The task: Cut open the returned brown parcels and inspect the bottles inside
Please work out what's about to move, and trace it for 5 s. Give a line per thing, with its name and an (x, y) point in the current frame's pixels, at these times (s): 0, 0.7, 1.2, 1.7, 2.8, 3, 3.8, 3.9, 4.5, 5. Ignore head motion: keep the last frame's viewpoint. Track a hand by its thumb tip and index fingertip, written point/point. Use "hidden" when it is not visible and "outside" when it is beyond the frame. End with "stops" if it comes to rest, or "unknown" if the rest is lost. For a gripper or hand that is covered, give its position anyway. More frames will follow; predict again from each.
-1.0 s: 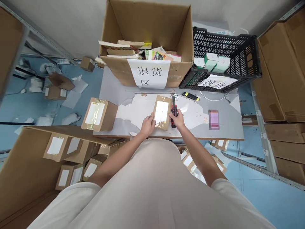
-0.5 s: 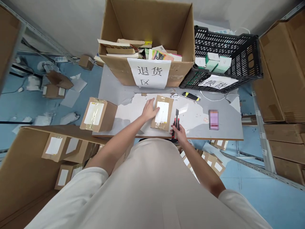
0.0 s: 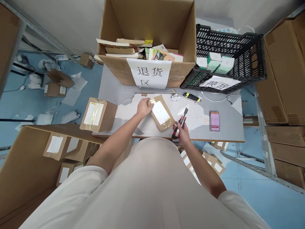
red and black utility knife: (180, 125) (185, 120) (184, 123) (186, 128) (185, 122) (183, 120) (180, 125) stops
left hand: (152, 105)/(150, 100) (158, 122)/(157, 104) (159, 122)/(157, 104) (159, 122)/(157, 104) (159, 123)/(156, 108) (156, 122)/(154, 110) (150, 132)/(155, 127) (151, 132)/(155, 127) (160, 127)/(155, 116) (160, 131)/(154, 114)
right hand: (178, 123)/(179, 122) (183, 119)/(184, 114) (182, 123)/(183, 116) (182, 128)/(181, 120) (184, 127)/(187, 118) (182, 126)/(185, 119) (174, 98)/(174, 98) (173, 97)/(173, 97) (169, 128)/(169, 119) (170, 131)/(172, 120)

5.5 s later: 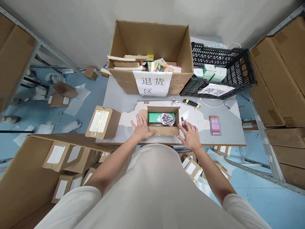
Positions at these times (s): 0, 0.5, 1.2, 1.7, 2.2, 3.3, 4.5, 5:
brown cardboard parcel with white label: (163, 120) (163, 120) (163, 118) (163, 114) (162, 110) (160, 109) (160, 106) (160, 106)
green and white product box: (158, 118) (158, 118) (159, 117) (158, 114) (162, 105) (152, 103) (183, 125) (172, 124)
pale green bottle: hidden hidden hidden hidden hidden hidden (174, 116) (168, 120)
crumpled printed paper: (166, 119) (166, 119) (166, 119) hidden hidden hidden (150, 125) (128, 120)
right hand: (177, 136)/(178, 125) (180, 133)/(184, 125) (152, 123)/(149, 117) (163, 123)/(161, 116) (172, 113)/(173, 106) (159, 113)/(159, 104) (195, 131)/(194, 126) (181, 131)/(178, 127)

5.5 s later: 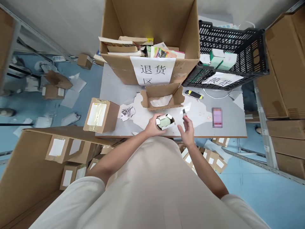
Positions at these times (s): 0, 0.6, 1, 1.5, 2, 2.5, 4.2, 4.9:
left hand: (166, 129)/(163, 115) (166, 135)/(158, 120) (165, 133)/(159, 124) (165, 132)/(162, 120) (165, 132)/(166, 118) (161, 128)/(159, 119) unknown
right hand: (177, 125)/(181, 117) (166, 127)/(164, 123) (165, 130)/(162, 125) (164, 123)/(163, 116) (163, 131)/(162, 116) (176, 128)/(180, 117) (161, 135)/(165, 117) (167, 129)/(165, 119)

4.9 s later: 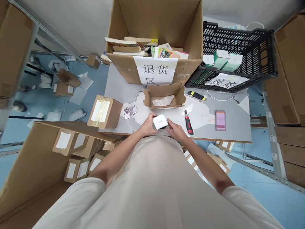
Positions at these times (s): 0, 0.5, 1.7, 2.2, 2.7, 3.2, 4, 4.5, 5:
pale green bottle: hidden hidden (160, 123) (158, 124) (165, 110) (174, 89) (192, 91) (192, 99) (174, 111)
left hand: (159, 131)/(158, 116) (163, 131)/(154, 111) (160, 132)/(158, 113) (160, 132)/(158, 113) (160, 136)/(151, 112) (161, 117)/(159, 100) (176, 115)/(176, 107) (174, 124)/(178, 112) (155, 130)/(151, 115)
right hand: (167, 129)/(165, 119) (163, 127)/(160, 118) (167, 124)/(164, 125) (160, 127)/(157, 120) (178, 103)/(175, 82) (203, 55)/(190, 41) (229, 59)/(217, 55) (227, 75)/(212, 62) (186, 110)/(188, 94)

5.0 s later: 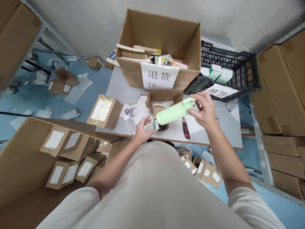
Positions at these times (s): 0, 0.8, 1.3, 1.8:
pale green bottle: (176, 111) (159, 127) (161, 126) hidden
left hand: (157, 130)/(152, 116) (162, 134)/(157, 117) (163, 134)/(156, 113) (163, 134)/(162, 119)
right hand: (188, 111)/(189, 97) (159, 131)/(158, 123) (167, 131)/(172, 119) (164, 130)/(163, 122)

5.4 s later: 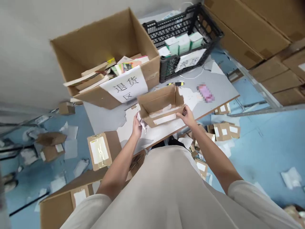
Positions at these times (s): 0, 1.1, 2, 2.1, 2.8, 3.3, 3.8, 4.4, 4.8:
brown parcel with shiny yellow tape: (103, 150) (103, 150) (103, 150) (103, 150) (119, 131) (158, 117) (158, 118) (159, 120) (159, 120)

